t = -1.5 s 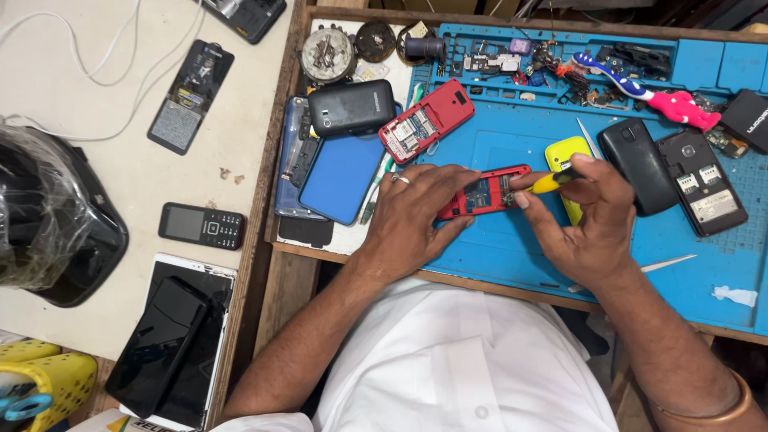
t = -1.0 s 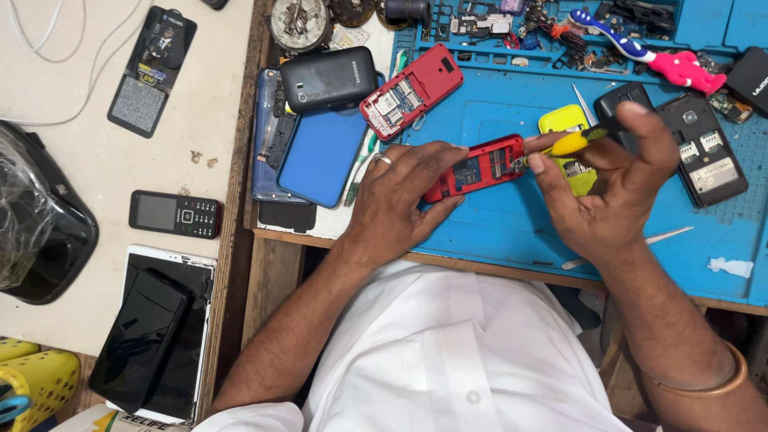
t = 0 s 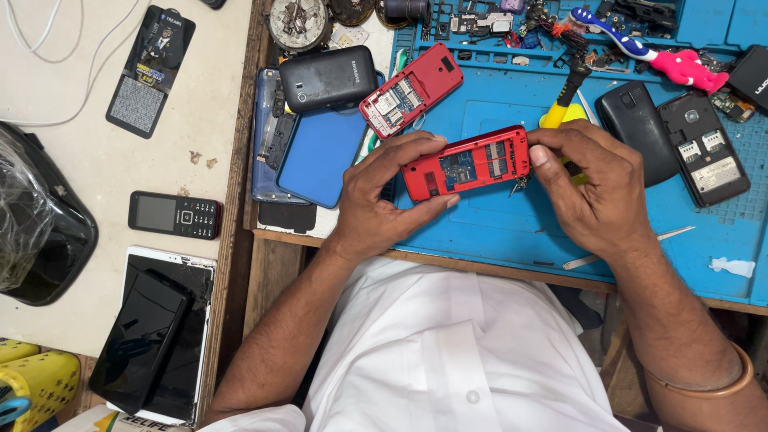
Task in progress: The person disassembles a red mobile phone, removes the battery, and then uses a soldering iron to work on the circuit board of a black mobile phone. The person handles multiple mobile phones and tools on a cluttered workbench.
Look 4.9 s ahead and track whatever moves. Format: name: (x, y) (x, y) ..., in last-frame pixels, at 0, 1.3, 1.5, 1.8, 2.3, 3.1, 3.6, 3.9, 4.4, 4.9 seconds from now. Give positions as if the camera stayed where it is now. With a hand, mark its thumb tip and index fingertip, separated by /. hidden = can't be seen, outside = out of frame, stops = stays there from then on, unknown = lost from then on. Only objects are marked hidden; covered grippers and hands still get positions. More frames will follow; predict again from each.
red keypad phone with open back: (467, 164) (482, 172) (483, 173) (481, 178) (472, 192) (465, 187) (456, 183) (446, 190) (454, 164) (473, 140)
yellow and black screwdriver: (554, 115) (556, 124) (553, 120) (566, 123) (558, 142) (559, 136) (538, 129) (546, 134) (671, 77) (706, 70)
black Nokia keypad phone: (637, 130) (637, 130) (637, 130) (637, 130) (637, 130) (637, 130) (637, 130) (637, 130) (617, 121) (651, 143)
left hand: (453, 201)/(438, 144) (461, 220)/(442, 140) (463, 224)/(448, 144) (462, 222)/(464, 154) (462, 245)/(473, 171) (461, 226)/(455, 155) (452, 212)/(446, 148) (451, 196)/(438, 154) (468, 170)/(449, 103) (504, 228)/(512, 168)
right hand: (533, 150)/(530, 137) (513, 167)/(539, 152) (516, 165)/(539, 152) (513, 175)/(538, 141) (513, 189)/(526, 155) (500, 184)/(517, 140) (480, 212)/(507, 151) (514, 217)/(534, 166) (592, 155)/(653, 119) (639, 167)/(654, 118)

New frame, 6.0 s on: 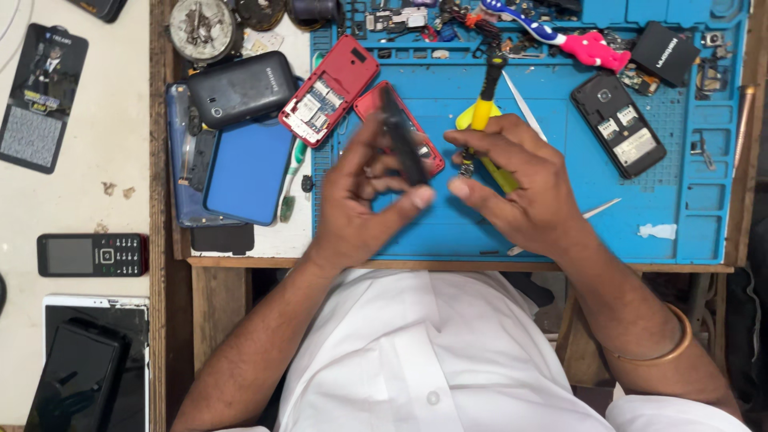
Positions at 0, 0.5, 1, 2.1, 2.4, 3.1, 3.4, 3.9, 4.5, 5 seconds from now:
yellow and black screwdriver: (482, 113) (445, 123) (531, 99) (644, 63) (659, 51) (469, 81) (457, 84) (479, 87) (464, 134) (447, 149)
black Nokia keypad phone: (404, 138) (374, 128) (420, 139) (455, 104) (397, 113) (388, 105) stops
black and silver phone with open back: (618, 125) (618, 125) (618, 125) (592, 113) (610, 100) (395, 143) (305, 168) (308, 172) (386, 190) (396, 199)
left hand: (426, 196)/(383, 109) (399, 159)/(313, 72) (441, 183)/(382, 83) (471, 152)/(424, 26) (416, 149)/(374, 51) (339, 125)/(356, 101) (270, 107)/(328, 109) (267, 104)/(338, 122) (364, 132)/(407, 120) (391, 147)/(431, 131)
right hand: (450, 191)/(456, 135) (424, 187)/(444, 142) (488, 150)/(511, 126) (584, 129)/(626, 106) (609, 109)/(629, 94) (452, 144)/(451, 119) (437, 159)/(454, 115) (454, 154)/(473, 114) (436, 171)/(438, 160) (418, 191)/(422, 172)

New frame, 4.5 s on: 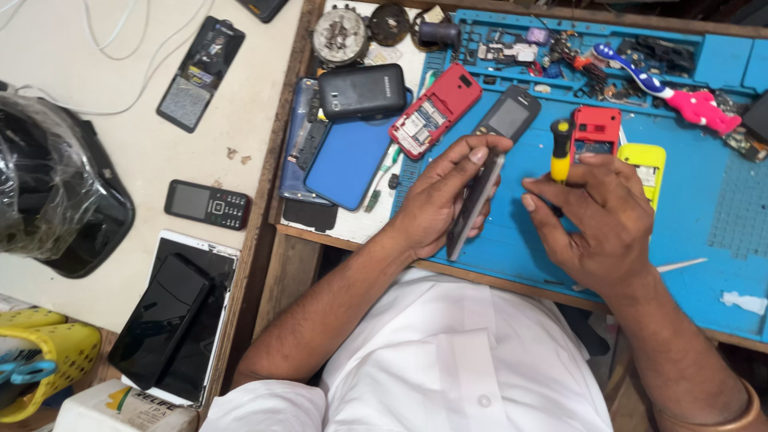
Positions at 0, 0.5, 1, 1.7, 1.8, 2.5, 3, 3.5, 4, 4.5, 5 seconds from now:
yellow and black screwdriver: (560, 166) (542, 176) (529, 174) (556, 140) (555, 147) (575, 133) (596, 134) (543, 156) (531, 192) (578, 169) (655, 138)
black and silver phone with open back: (475, 204) (482, 213) (482, 217) (485, 214) (483, 215) (478, 213) (476, 202) (440, 155) (430, 146) (465, 175) (510, 206)
left hand: (473, 148)/(509, 147) (491, 166)/(527, 161) (490, 174)/(521, 167) (495, 174)/(531, 179) (496, 175)/(530, 180) (489, 168)/(532, 170) (477, 157)/(492, 142) (422, 118)/(431, 95) (410, 110)/(420, 91) (455, 142)/(467, 118) (525, 209)/(536, 157)
right hand: (526, 194)/(532, 183) (505, 209)/(515, 191) (509, 200)/(520, 195) (508, 202)/(531, 160) (518, 192)/(530, 165) (586, 160)/(556, 159) (573, 172)/(571, 172) (543, 196)/(533, 177) (519, 208)/(520, 189) (558, 192)/(575, 164) (624, 154)/(652, 140)

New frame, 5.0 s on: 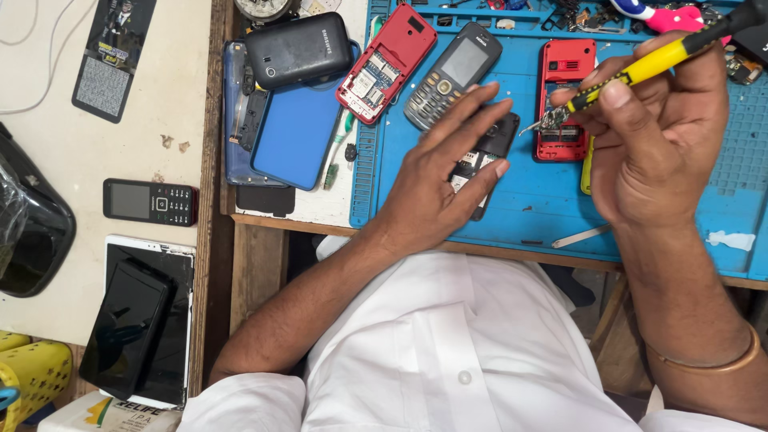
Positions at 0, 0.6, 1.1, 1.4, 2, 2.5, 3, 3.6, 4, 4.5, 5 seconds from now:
yellow and black screwdriver: (650, 65) (625, 84) (649, 72) (661, 74) (663, 74) (642, 84) (640, 90) (645, 88) (646, 86) (638, 89) (586, 115)
black and silver phone with open back: (484, 164) (487, 163) (484, 160) (486, 159) (470, 161) (468, 166) (473, 166) (483, 162) (488, 142) (512, 121) (501, 127)
left hand: (501, 167)/(509, 104) (495, 155)/(495, 142) (464, 144)/(469, 115) (496, 210)/(479, 120) (451, 200)/(454, 122) (435, 214)/(443, 114) (433, 208)/(439, 121) (451, 220)/(452, 125) (499, 216)/(496, 128) (498, 168)/(501, 134) (501, 175)/(481, 144)
right hand: (613, 89)/(646, 68) (585, 107)/(617, 88) (609, 105)/(666, 64) (616, 112)/(693, 49) (617, 97)/(619, 90) (611, 112)/(610, 106) (616, 123)/(609, 114) (618, 123)/(616, 113) (610, 119)/(621, 113) (600, 114)/(622, 95) (570, 142)/(641, 73)

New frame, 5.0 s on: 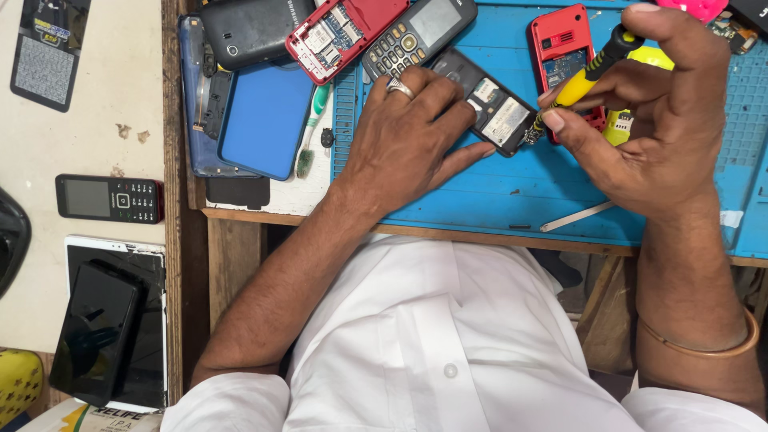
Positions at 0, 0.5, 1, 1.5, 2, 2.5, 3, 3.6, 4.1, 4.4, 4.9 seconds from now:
yellow and black screwdriver: (577, 86) (589, 78) (569, 85) (560, 97) (563, 102) (565, 101) (564, 95) (572, 87) (556, 103) (569, 96) (571, 92)
black and silver phone with open back: (485, 103) (464, 127) stops
left hand: (486, 156)/(464, 123) (478, 163)/(458, 138) stops
right hand: (560, 117)/(639, 35) (571, 100)/(665, 19) (551, 107)/(633, 34) (541, 109)/(621, 47) (535, 122)/(624, 57) (546, 120)/(620, 67) (542, 111)/(625, 42) (549, 107)/(635, 44) (537, 125)/(604, 68) (538, 110)/(628, 52) (540, 104)/(629, 47)

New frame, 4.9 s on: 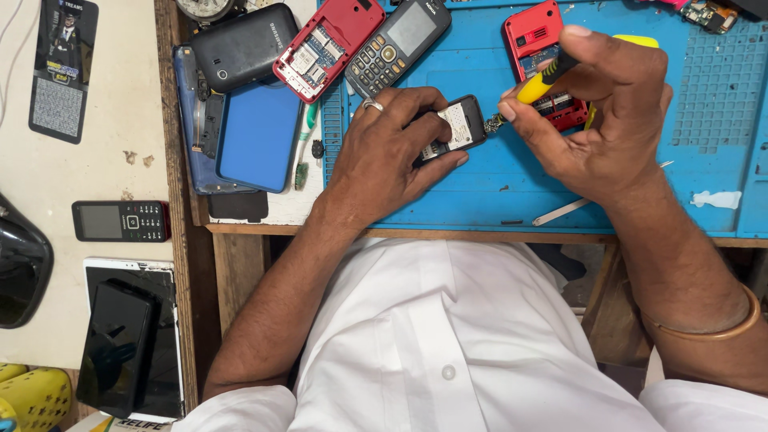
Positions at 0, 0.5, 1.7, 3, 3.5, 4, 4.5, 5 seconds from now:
left hand: (462, 162)/(440, 140) (461, 162)/(439, 140) (461, 163)/(438, 140) (461, 163)/(457, 96) (462, 160)/(456, 91) (460, 160)/(459, 90) (451, 166)/(449, 95) (451, 165)/(451, 95)
right hand: (510, 102)/(577, 41) (511, 107)/(581, 50) (515, 97)/(563, 47) (511, 113)/(561, 56) (514, 108)/(553, 56) (518, 99)/(562, 42) (495, 118)/(574, 69) (502, 114)/(561, 64)

